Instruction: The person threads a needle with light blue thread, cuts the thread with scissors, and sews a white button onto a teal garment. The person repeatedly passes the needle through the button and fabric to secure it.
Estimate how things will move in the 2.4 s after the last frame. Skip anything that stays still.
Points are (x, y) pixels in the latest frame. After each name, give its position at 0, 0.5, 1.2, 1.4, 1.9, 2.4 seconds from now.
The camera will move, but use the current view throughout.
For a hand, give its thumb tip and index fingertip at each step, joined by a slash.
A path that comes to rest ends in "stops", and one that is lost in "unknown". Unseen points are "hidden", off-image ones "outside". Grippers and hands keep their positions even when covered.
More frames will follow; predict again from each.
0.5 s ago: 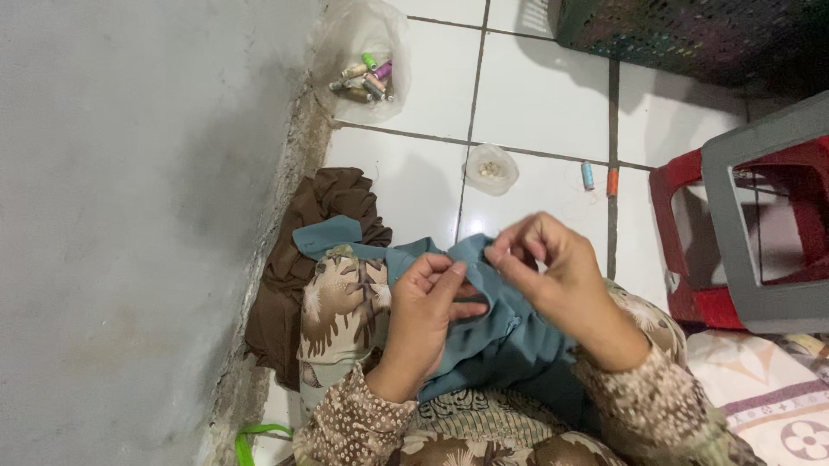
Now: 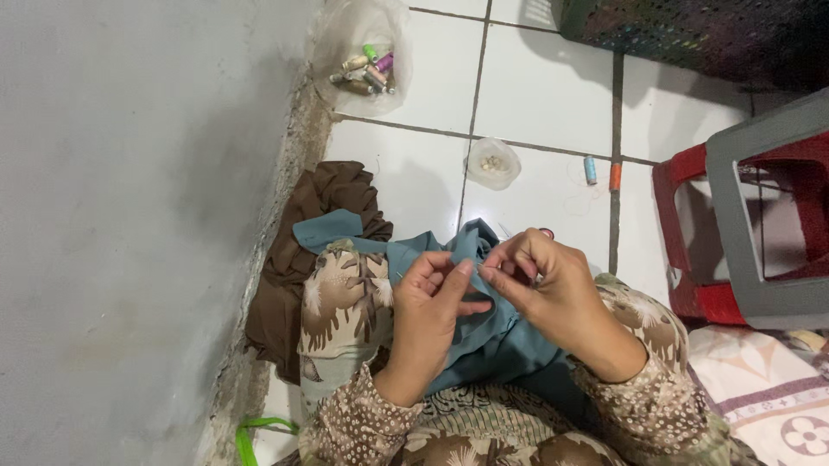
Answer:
sewing needle with light blue thread: (479, 267) (520, 251) (479, 268) (478, 266) (482, 274) (477, 274)
right hand: (488, 271)/(535, 274) (519, 264)/(540, 281) (496, 290)/(484, 264) (498, 294)/(485, 264) (499, 290)/(502, 284) (494, 292)/(493, 284)

